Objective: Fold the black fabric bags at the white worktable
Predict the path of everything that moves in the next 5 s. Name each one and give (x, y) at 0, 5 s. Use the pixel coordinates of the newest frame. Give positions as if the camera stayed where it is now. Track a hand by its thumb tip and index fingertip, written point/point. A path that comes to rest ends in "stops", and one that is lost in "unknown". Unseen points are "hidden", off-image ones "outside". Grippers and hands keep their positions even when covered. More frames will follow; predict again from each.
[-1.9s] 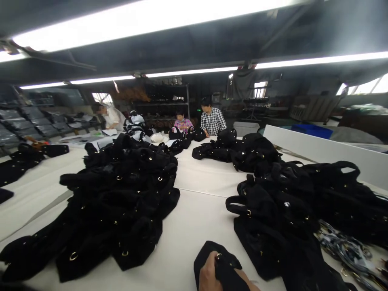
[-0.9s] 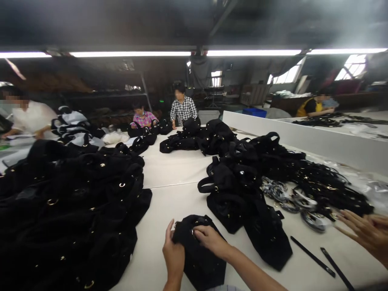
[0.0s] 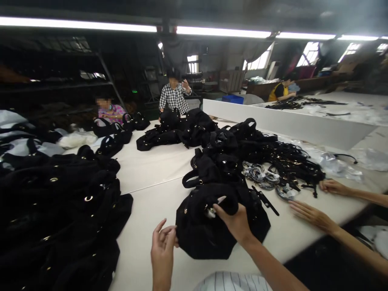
left hand: (174, 228)/(165, 221) (141, 219)/(141, 217)
right hand: (216, 206)/(220, 205) (171, 173)/(167, 175)

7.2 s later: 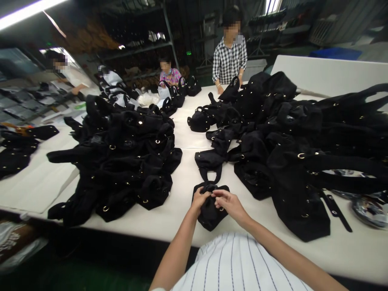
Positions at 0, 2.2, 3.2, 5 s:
black fabric bag with gold rings: (210, 205) (237, 200) (235, 209) hidden
left hand: (209, 192)/(204, 187) (238, 212)/(231, 203) (223, 211)/(222, 206) unknown
right hand: (218, 199)/(213, 194) (250, 199)/(246, 183) (247, 214)/(247, 197) unknown

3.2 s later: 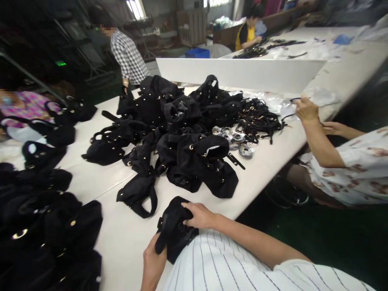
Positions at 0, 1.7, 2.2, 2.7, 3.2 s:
black fabric bag with gold rings: (177, 227) hidden hidden (155, 249) (169, 219)

